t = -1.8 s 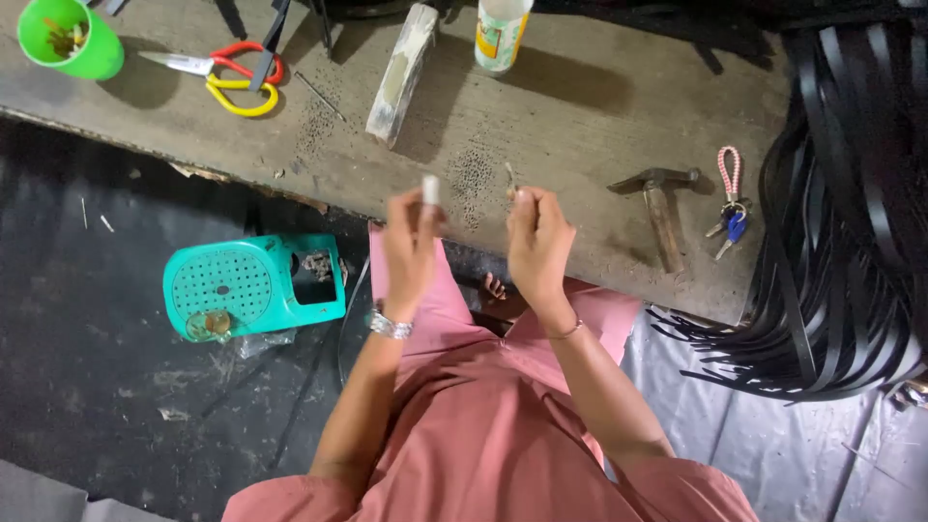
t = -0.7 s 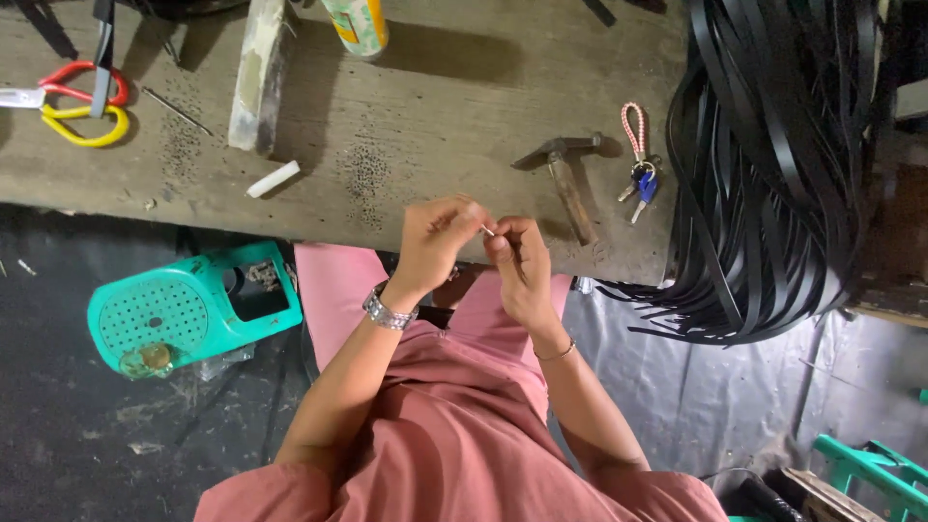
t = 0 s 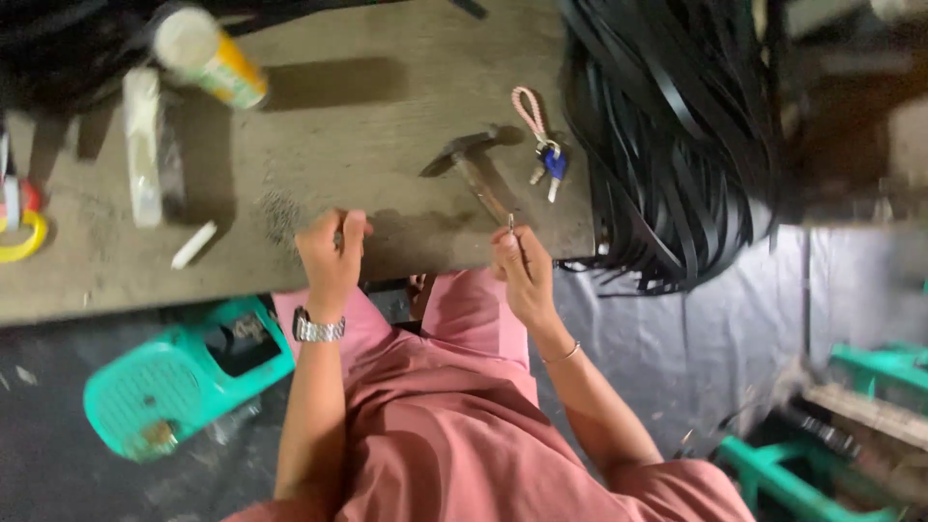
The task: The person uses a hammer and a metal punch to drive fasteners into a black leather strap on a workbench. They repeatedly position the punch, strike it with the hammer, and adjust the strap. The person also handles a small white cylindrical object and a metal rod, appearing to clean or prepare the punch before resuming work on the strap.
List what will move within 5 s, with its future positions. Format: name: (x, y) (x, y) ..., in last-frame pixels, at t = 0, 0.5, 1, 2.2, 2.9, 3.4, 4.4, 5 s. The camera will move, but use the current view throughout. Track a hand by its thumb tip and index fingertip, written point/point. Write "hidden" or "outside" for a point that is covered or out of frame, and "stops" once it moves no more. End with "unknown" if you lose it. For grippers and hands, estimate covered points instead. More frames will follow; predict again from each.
thin metal punch: (512, 226) (670, 283) (672, 266) (372, 99) (375, 218) (374, 218) (319, 231) (300, 232)
long black leather strap: hidden hidden (610, 178) (379, 87) (351, 115) (344, 131) (350, 122) (362, 115)
left hand: (354, 209)/(367, 232) (575, 277)/(585, 272) (623, 281)/(631, 285) (376, 270)/(365, 247) (377, 254)/(360, 250) (363, 259)/(365, 262) (306, 228)/(318, 227) (286, 230)/(296, 225)
right hand: (510, 237)/(492, 243) (663, 277)/(690, 267) (664, 266)/(672, 264) (360, 104)/(376, 132) (370, 221)/(369, 191) (397, 214)/(398, 171) (375, 267)/(372, 212) (389, 251)/(389, 210)

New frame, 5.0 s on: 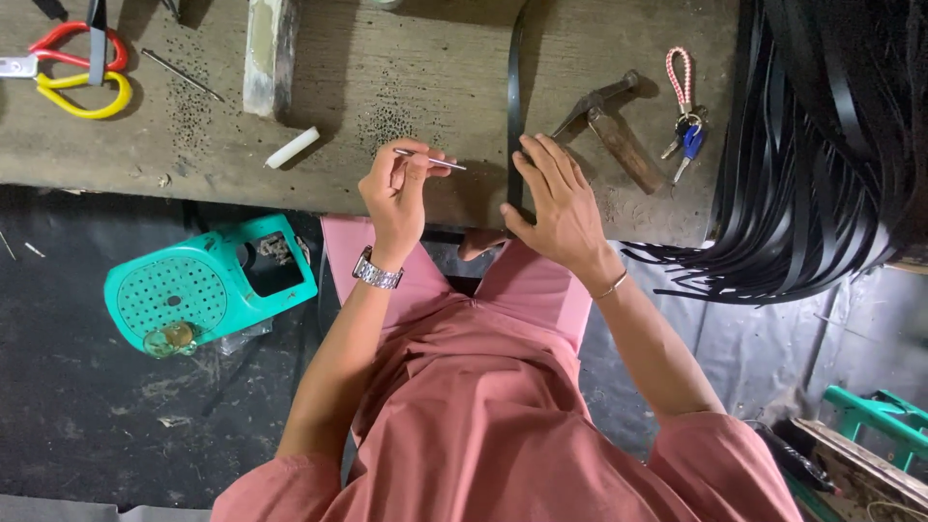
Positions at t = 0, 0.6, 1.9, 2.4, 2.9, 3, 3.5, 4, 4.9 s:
thin metal punch: (431, 160) (430, 160) (472, 150) (475, 148) (476, 149) (479, 151) (494, 164) stops
wooden-handled hammer: (615, 133) (615, 133) (615, 133) (615, 133) (615, 133) (615, 133) (614, 138) (587, 169) (628, 127)
long black leather strap: (516, 43) (501, 72) (504, 68) stops
left hand: (419, 154)/(425, 151) (415, 155)/(425, 150) (470, 141)/(474, 140) (472, 138)/(476, 139) (476, 139)/(478, 140) (479, 143)/(481, 145) (495, 161)/(504, 165) (502, 165)/(502, 172) (502, 164)/(503, 171)
right hand: (503, 201)/(516, 157) (478, 215)/(488, 177) (475, 229)/(495, 147) (475, 228)/(496, 145) (474, 229)/(496, 144) (475, 228)/(497, 145) (613, 162)/(635, 142) (582, 211)/(603, 220) (623, 152)/(644, 131)

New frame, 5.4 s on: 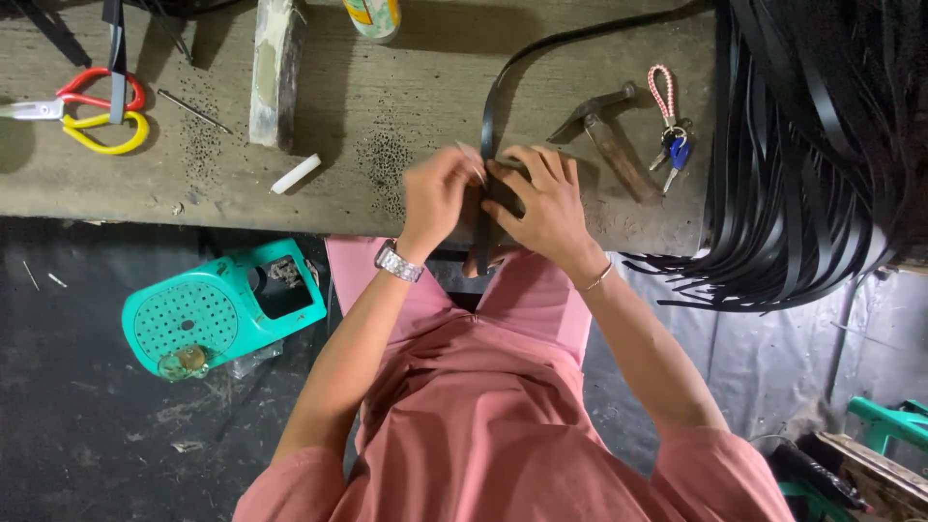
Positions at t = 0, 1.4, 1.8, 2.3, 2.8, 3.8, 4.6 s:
thin metal punch: (471, 162) (488, 163) (490, 170) (490, 167) (490, 164) (476, 158) (491, 164)
wooden-handled hammer: (610, 144) (606, 135) (556, 175) (546, 168) (607, 137) stops
long black leather strap: (494, 87) (497, 95) (497, 95) (497, 95) (497, 95) (501, 109) (507, 101)
right hand: (485, 201)/(491, 166) (607, 151)/(630, 142) (548, 209)/(568, 210) (553, 197)/(575, 199) (527, 174)/(530, 143) (480, 213)/(492, 171) (603, 160)/(622, 148)

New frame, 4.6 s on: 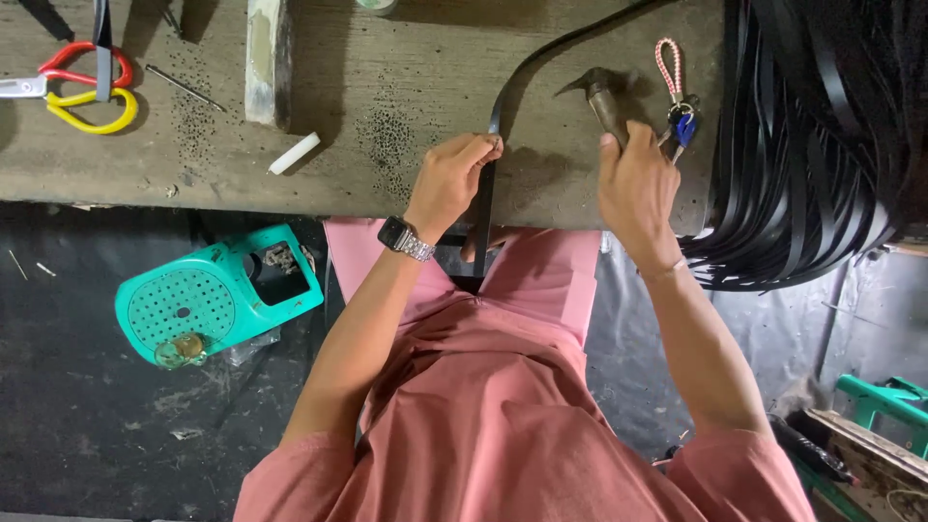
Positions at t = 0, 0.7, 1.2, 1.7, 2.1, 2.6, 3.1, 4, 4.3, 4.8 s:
thin metal punch: (496, 144) (492, 150) (496, 146) (451, 124) (474, 134) (476, 135) (481, 133) (494, 146) stops
wooden-handled hammer: (609, 115) (544, 148) (597, 120) (602, 131) (602, 131) (602, 131) (602, 131) (590, 170) (599, 130) (610, 137)
left hand: (491, 146)/(496, 155) (490, 151)/(493, 160) (488, 149)/(498, 158) (439, 116)/(455, 125) (475, 129)/(480, 138) (475, 128)/(483, 136) (481, 131)/(489, 139) (491, 148)/(496, 157) stops
right hand: (609, 138)/(627, 127) (555, 177)/(567, 179) (562, 153)/(579, 121) (483, 189)/(491, 152) (482, 193)/(505, 143) (484, 196)/(494, 146) (483, 196)/(497, 150) (565, 172)/(578, 179) (596, 148)/(605, 156) (495, 176)/(499, 145)

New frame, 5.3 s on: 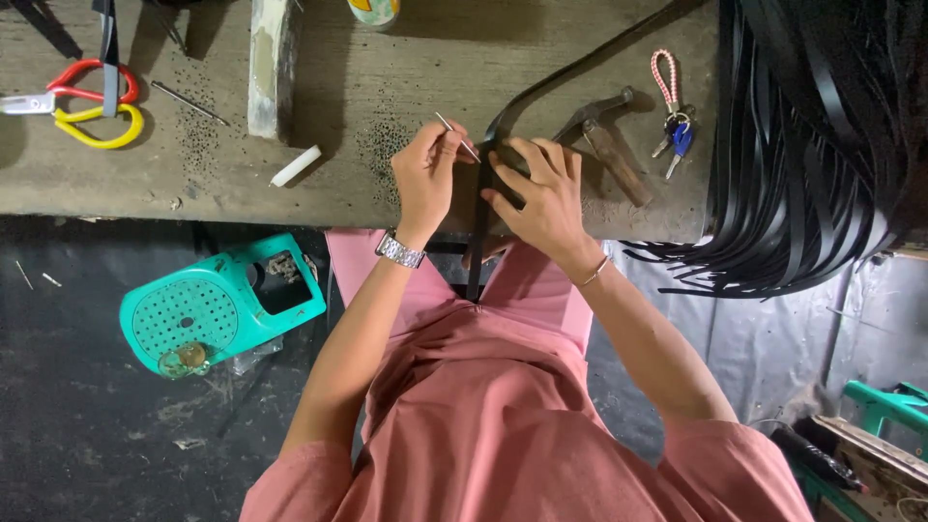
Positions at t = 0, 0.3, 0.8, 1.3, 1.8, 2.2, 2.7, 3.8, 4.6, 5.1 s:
thin metal punch: (458, 138) (471, 145) (475, 143) (488, 147) (488, 152) (490, 149) (478, 141) (469, 137) (484, 133) (494, 135)
wooden-handled hammer: (608, 146) (608, 146) (608, 146) (604, 140) (541, 155) (611, 139) (615, 141) (615, 141) (615, 141) (605, 141)
long black leather strap: (515, 103) (514, 105) (514, 103) (524, 100) (524, 100) (524, 100) (530, 96) (527, 91) (528, 88) (539, 86)
left hand: (450, 129)/(463, 137) (470, 138)/(478, 146) (473, 138)/(483, 147) (480, 150)/(492, 156) (480, 152)/(492, 165) (480, 153)/(493, 160) (477, 143)/(481, 156) (468, 130)/(478, 139) (479, 137)/(493, 139) (484, 135)/(498, 145)
right hand: (487, 188)/(494, 168) (485, 200)/(492, 166) (482, 199)/(492, 164) (598, 161)/(620, 142) (542, 186)/(552, 145) (601, 151)/(624, 132) (479, 182)/(496, 154) (474, 197)/(498, 134) (475, 202)/(505, 129) (591, 157)/(613, 151)

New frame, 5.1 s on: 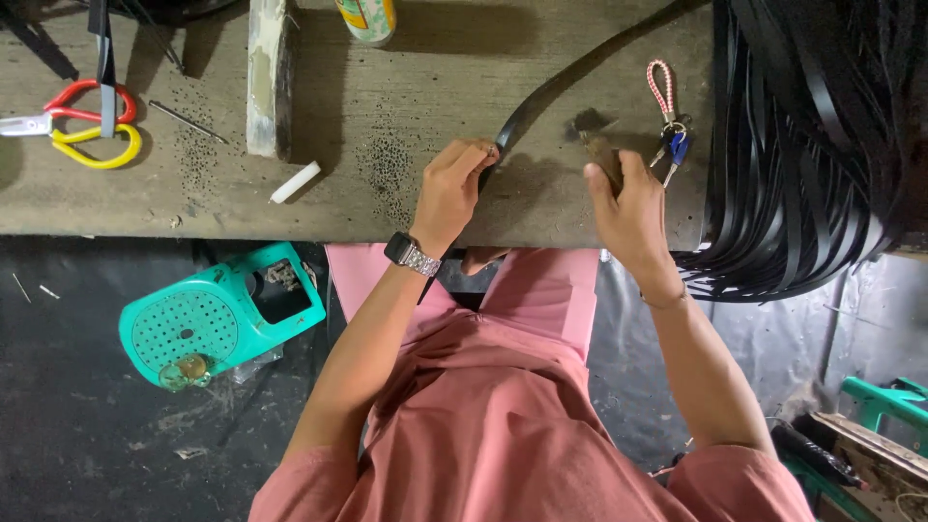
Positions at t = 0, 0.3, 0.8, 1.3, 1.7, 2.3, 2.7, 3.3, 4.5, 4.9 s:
thin metal punch: (492, 151) (495, 152) (494, 153) (495, 153) (379, 160) (457, 215) (432, 217) (450, 263) (424, 205) (471, 183)
wooden-handled hammer: (602, 154) (569, 165) (610, 158) (615, 165) stops
long black leather strap: (532, 104) (532, 104) (532, 104) (533, 102) (535, 103) (519, 118) (483, 120) (467, 131) (481, 112) (482, 112)
left hand: (481, 151)/(495, 161) (482, 155)/(495, 166) (486, 154)/(495, 163) (488, 156)/(496, 160) (364, 150)/(392, 165) (452, 229)/(444, 231) (437, 228)/(431, 222) (461, 258)/(459, 273) (425, 212)/(437, 216) (481, 186)/(487, 189)
right hand: (588, 170)/(609, 164) (539, 191)/(573, 198) (599, 173)/(626, 155) (486, 189)/(506, 154) (477, 187)/(501, 154) (509, 122)/(524, 128) (467, 142)/(467, 140) (458, 169)/(455, 166) (488, 223)/(487, 191) (490, 223)/(489, 193)

